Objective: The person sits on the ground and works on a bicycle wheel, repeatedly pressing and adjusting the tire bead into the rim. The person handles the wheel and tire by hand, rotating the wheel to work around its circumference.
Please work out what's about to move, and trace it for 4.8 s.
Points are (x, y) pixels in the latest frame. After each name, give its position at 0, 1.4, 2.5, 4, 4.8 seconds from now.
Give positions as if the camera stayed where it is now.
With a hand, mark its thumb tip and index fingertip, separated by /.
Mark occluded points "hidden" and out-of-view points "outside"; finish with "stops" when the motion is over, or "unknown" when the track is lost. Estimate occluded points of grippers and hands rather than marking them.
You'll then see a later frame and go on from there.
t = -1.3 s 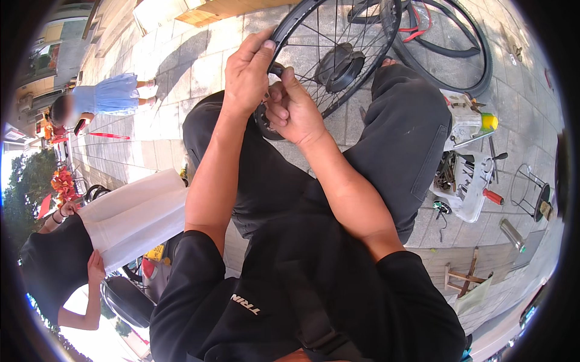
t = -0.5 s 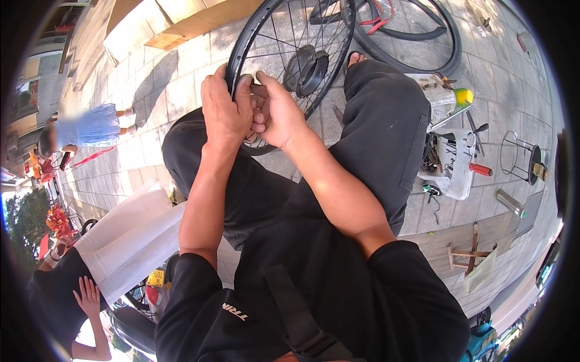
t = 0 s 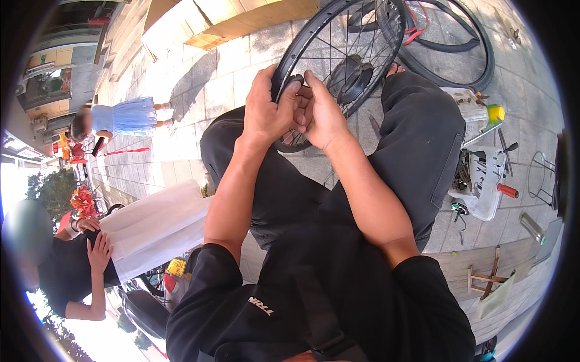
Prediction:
black spoked bicycle wheel: (343, 72) (329, 73) (323, 79) (327, 79) (316, 76)
round black spoke wrench: (296, 80) (294, 67) (273, 83) (292, 90) hidden
left hand: (296, 84)/(280, 66) (285, 70)/(274, 53) (252, 65)/(261, 85) (286, 82)/(267, 72) (286, 83)/(270, 74)
right hand: (311, 71)/(295, 92) (300, 63)/(298, 78) (279, 84)/(272, 102) (285, 102)/(286, 84) (291, 86)/(286, 83)

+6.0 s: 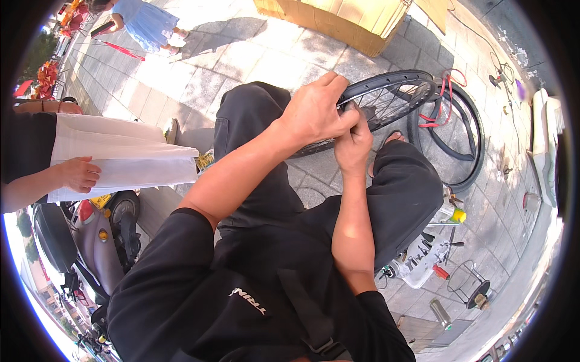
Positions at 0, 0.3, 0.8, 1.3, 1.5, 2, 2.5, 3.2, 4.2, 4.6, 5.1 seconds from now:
black spoked bicycle wheel: (368, 109) (374, 108) (368, 108) (368, 108) (373, 110) (376, 113) (379, 118) (373, 116) stops
round black spoke wrench: hidden hidden (346, 110) (348, 104) (346, 99) (349, 90) (346, 97) (333, 95) (337, 91) hidden hidden
left hand: (349, 107)/(336, 96) (351, 117)/(331, 107) (345, 88)/(329, 105) (339, 106)/(328, 110) (333, 90)/(326, 104) (327, 72)/(328, 91) (335, 70)/(325, 87) (332, 67)/(321, 86) (339, 92)/(329, 82) (350, 105)/(339, 94) (356, 116)/(357, 91)
right hand: (346, 111)/(344, 102) (353, 113)/(344, 112) (339, 111)/(338, 105) (350, 105)/(338, 105) (354, 99)/(339, 100) (357, 86)/(345, 87) (355, 97)/(348, 93) (336, 98)/(340, 92) (344, 100)/(336, 96) (358, 102)/(346, 108) (363, 103)/(354, 116)

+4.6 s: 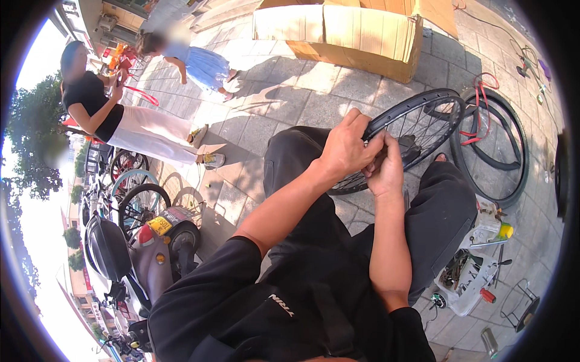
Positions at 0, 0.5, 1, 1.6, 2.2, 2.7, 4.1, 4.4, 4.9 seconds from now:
round black spoke wrench: hidden hidden hidden hidden (375, 140) (373, 132) (395, 124) (376, 130) (374, 124)
left hand: (379, 137)/(369, 128) (385, 146)/(383, 122) (386, 142)/(383, 124) (382, 148)/(384, 121) (369, 139)/(365, 115) (373, 138)/(367, 122) (363, 100)/(360, 120) stops
right hand: (388, 133)/(378, 139) (394, 132)/(386, 146) (398, 138)/(383, 145) (399, 138)/(388, 147) (383, 134)/(371, 141) (383, 131)/(370, 134) (400, 127)/(389, 131) (383, 132)/(369, 141) (379, 127)/(362, 134)

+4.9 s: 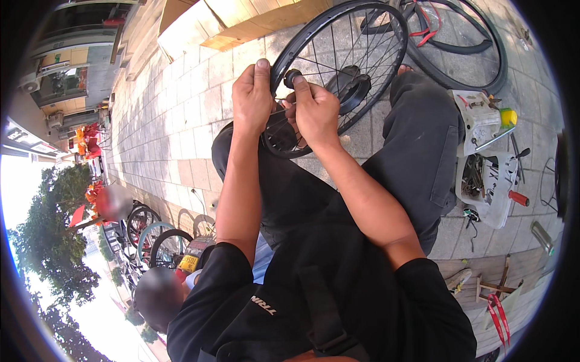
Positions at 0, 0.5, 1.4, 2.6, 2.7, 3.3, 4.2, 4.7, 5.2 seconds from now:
round black spoke wrench: (293, 79) (292, 78) (290, 80) (297, 84) (297, 84) (300, 80) (294, 81) (288, 79) (305, 68)
left hand: (262, 61)/(274, 80) (261, 62)/(274, 80) (261, 63)/(273, 81) (297, 86)/(278, 71) (295, 87)/(277, 72) (290, 86)/(277, 70) (285, 91)/(277, 83) (274, 88)/(275, 89) (271, 64)/(284, 80)
right hand: (299, 78)/(288, 95) (298, 78)/(290, 91) (293, 82)/(284, 83) (305, 74)/(300, 90) (305, 75)/(300, 90) (305, 74)/(296, 82) (299, 86)/(289, 84) (297, 77)/(294, 94) (309, 70)/(305, 80)

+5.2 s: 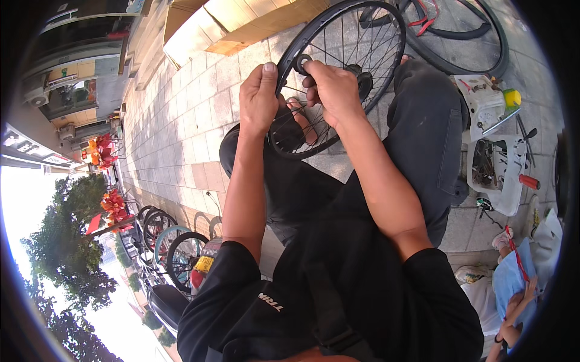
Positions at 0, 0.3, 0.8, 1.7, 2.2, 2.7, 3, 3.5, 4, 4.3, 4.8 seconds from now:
round black spoke wrench: (304, 64) (317, 58) (293, 83) (290, 85) (301, 88) hidden hidden hidden hidden hidden hidden
left hand: (270, 63)/(284, 77) (269, 62)/(282, 71) (270, 59)/(280, 76) (271, 62)/(283, 73) (296, 89)/(286, 74) (302, 87)/(286, 72) (303, 85)/(283, 73) (303, 91)/(285, 72) (308, 95)/(293, 76) (306, 85)/(289, 83) (307, 95)/(293, 73)
right hand: (308, 66)/(305, 76) (319, 64)/(314, 75) (299, 83)/(293, 99) (297, 79)/(291, 96) (301, 84)/(303, 97) (303, 80)/(304, 97) (313, 76)/(295, 98) (306, 80)/(307, 98) (309, 78)/(306, 96) (320, 74)/(307, 95) (312, 77)/(315, 97)

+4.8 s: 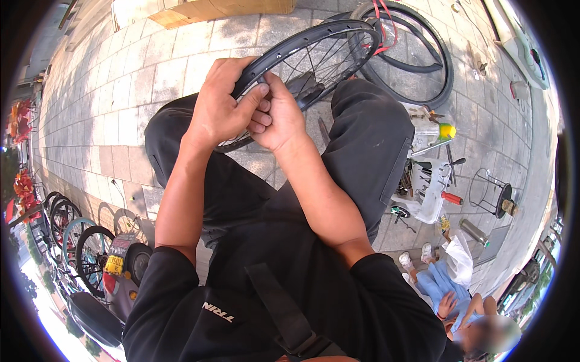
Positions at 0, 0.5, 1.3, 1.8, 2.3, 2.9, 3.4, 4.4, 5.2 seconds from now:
black spoked bicycle wheel: (299, 83) (301, 85) (306, 83) (313, 82) (297, 78) (295, 83) (296, 82) (297, 83) (286, 76)
round black spoke wrench: hidden hidden hidden (271, 68) (269, 68) (246, 68) (250, 76) (263, 82) hidden
left hand: (263, 89)/(254, 62) (263, 82)/(243, 69) (260, 71)/(245, 70) (253, 84)/(241, 67) (230, 49)/(241, 60) (221, 51)/(234, 59) (221, 55)/(243, 62) (261, 87)/(249, 70) (270, 94)/(260, 71)
right hand: (268, 72)/(267, 93) (271, 71)/(260, 91) (272, 72)/(254, 87) (282, 63)/(270, 86) (281, 61)/(271, 72) (256, 67)/(242, 77) (253, 77)/(248, 98) (269, 76)/(261, 92) (274, 91)/(272, 78)

